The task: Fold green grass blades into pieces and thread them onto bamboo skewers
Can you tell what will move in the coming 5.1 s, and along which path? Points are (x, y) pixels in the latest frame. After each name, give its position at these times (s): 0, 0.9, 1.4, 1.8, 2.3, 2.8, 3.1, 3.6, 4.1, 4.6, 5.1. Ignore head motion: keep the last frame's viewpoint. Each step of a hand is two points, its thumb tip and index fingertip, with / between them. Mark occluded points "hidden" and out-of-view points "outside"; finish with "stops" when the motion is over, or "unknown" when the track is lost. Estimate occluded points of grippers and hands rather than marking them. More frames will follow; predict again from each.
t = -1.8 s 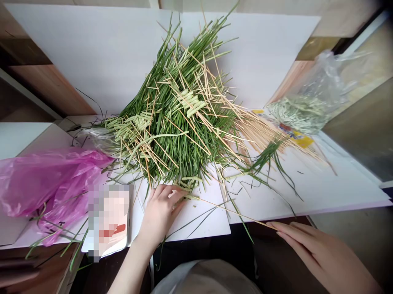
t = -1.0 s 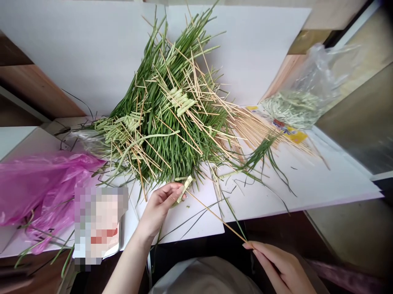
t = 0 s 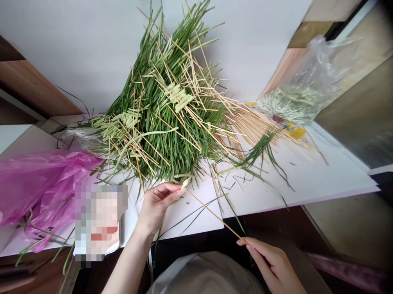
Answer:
bamboo skewer: (213, 214) (217, 213) (214, 215) (215, 215) (216, 216) (227, 209) (226, 205) (226, 204) (204, 216) stops
pale green folded grass piece: (185, 185) (190, 188) (192, 188) (195, 186) (201, 191) (222, 204) (222, 202) (223, 202) (204, 216) stops
pale green folded grass piece: hidden hidden hidden hidden hidden hidden (173, 199) (176, 201) (177, 189) stops
left hand: (185, 192)/(181, 188) (153, 174)/(181, 173) (194, 190)/(191, 190) (193, 188)/(190, 185) (201, 194)/(195, 191) (187, 196)/(187, 191) (177, 202)/(176, 199) (172, 201)/(173, 202) (178, 182)/(178, 192) (177, 184)/(179, 184) (180, 186)/(177, 188)
right hand: (250, 247)/(238, 247) (242, 246)/(234, 255) (240, 246)/(235, 257) (243, 246)/(238, 257) (241, 245)/(235, 257) (244, 239)/(235, 247) (246, 236)/(236, 244) (246, 236)/(238, 243) (236, 243)/(228, 252) stops

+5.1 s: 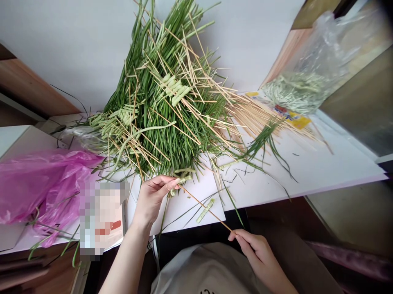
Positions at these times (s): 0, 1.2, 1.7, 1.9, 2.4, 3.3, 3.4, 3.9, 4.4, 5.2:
bamboo skewer: (206, 208) (215, 202) (217, 203) (216, 204) (215, 203) (218, 203) (219, 202) (220, 202) (219, 203) (216, 205)
pale green folded grass piece: (206, 210) (214, 204) (214, 204) (213, 203) (213, 204) (215, 203) (217, 202) (217, 201) (216, 203) (214, 205)
pale green folded grass piece: (177, 183) (211, 196) (211, 195) (210, 196) (209, 196) (213, 196) (214, 195) (215, 195) (213, 197) (211, 199)
pale green folded grass piece: (185, 170) (186, 170) (189, 164) (187, 169) (190, 173) (211, 194) (212, 192) (212, 191) (210, 193) (208, 196)
left hand: (179, 181)/(177, 183) (183, 174)/(186, 170) (188, 168)/(185, 167) (189, 167)/(189, 169) (192, 173)/(189, 175) (208, 190)/(205, 190) (195, 178)/(195, 179) (190, 177)/(188, 176) (191, 174)/(188, 169) (193, 177)/(186, 177)
right hand: (236, 234)/(230, 244) (242, 233)/(235, 239) stops

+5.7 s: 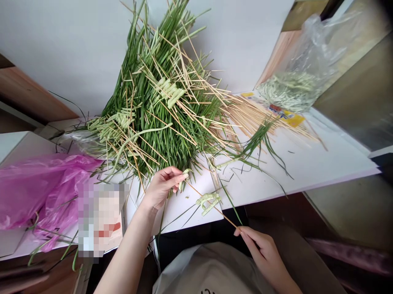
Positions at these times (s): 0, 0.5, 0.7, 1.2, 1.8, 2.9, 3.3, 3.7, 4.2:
bamboo skewer: (212, 205) (213, 204) (214, 204) (214, 204) (215, 206) (231, 197) (227, 199) (211, 208) (212, 207)
pale green folded grass piece: (211, 206) (212, 205) (212, 205) (212, 205) (213, 207) (229, 195) (223, 197) (210, 208) (211, 208)
pale green folded grass piece: (208, 201) (209, 200) (209, 200) (210, 200) (211, 201) (227, 189) (221, 193) (207, 205) (209, 204)
pale green folded grass piece: (205, 198) (206, 197) (206, 197) (207, 197) (208, 198) (225, 186) (220, 190) (204, 202) (206, 201)
pale green folded grass piece: (184, 178) (185, 179) (186, 179) (188, 180) (190, 183) (222, 183) (218, 187) (202, 200) (204, 199)
left hand: (188, 176)/(182, 178) (190, 177)/(184, 181) (191, 179)/(184, 182) (195, 181)/(188, 183) (196, 184)/(187, 185) (178, 178)/(179, 178) (176, 185)/(177, 184) (184, 177)/(187, 179) (185, 178)/(185, 181)
right hand: (243, 233)/(235, 238) (243, 232)/(235, 237) (244, 231)/(236, 236) (243, 231)/(236, 236) (243, 233)/(239, 244) (252, 228)/(245, 236) (247, 229)/(241, 235) (242, 235)/(234, 240) (243, 235)/(236, 242)

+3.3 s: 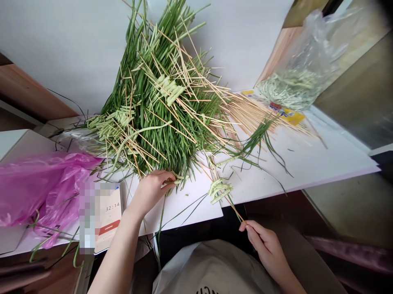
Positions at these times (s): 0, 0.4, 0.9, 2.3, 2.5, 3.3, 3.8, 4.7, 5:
bamboo skewer: (226, 197) (210, 206) (211, 205) (216, 202) (218, 198) (218, 200) (219, 200) (209, 207) (209, 207)
pale green folded grass piece: (222, 195) (209, 206) (211, 205) (215, 202) (218, 199) (215, 199) (217, 199) (211, 209) (210, 209)
pale green folded grass piece: (220, 191) (206, 203) (208, 201) (212, 197) (215, 194) (213, 195) (214, 195) (206, 204) (206, 205)
pale green folded grass piece: (219, 188) (204, 200) (206, 199) (209, 194) (213, 191) (211, 193) (212, 192) (203, 202) (203, 201)
pale green folded grass piece: (217, 185) (201, 198) (203, 196) (206, 191) (211, 188) (208, 190) (209, 189) (200, 199) (200, 199)
pale green folded grass piece: (176, 182) (182, 178) (182, 179) (203, 188) (209, 185) (206, 186) (207, 186) (197, 197) (197, 196)
pale green folded grass piece: hidden hidden hidden (174, 175) (175, 174) (180, 169) (170, 179) (178, 181) (179, 180)
left hand: (175, 183)/(176, 182) (183, 175)/(186, 177) (184, 175)/(185, 179) (199, 184)/(199, 186) (181, 173)/(182, 170) (181, 175)/(177, 174) (173, 179)/(167, 179) (181, 181)/(175, 183) (181, 181)/(177, 179)
right hand: (246, 226)/(240, 233) (241, 232)/(233, 237) (242, 232)/(235, 239) (243, 229)/(235, 234) (246, 229)/(238, 232) (244, 227)/(237, 232) (246, 228)/(238, 232) (244, 234)/(235, 237) (244, 234)/(235, 236)

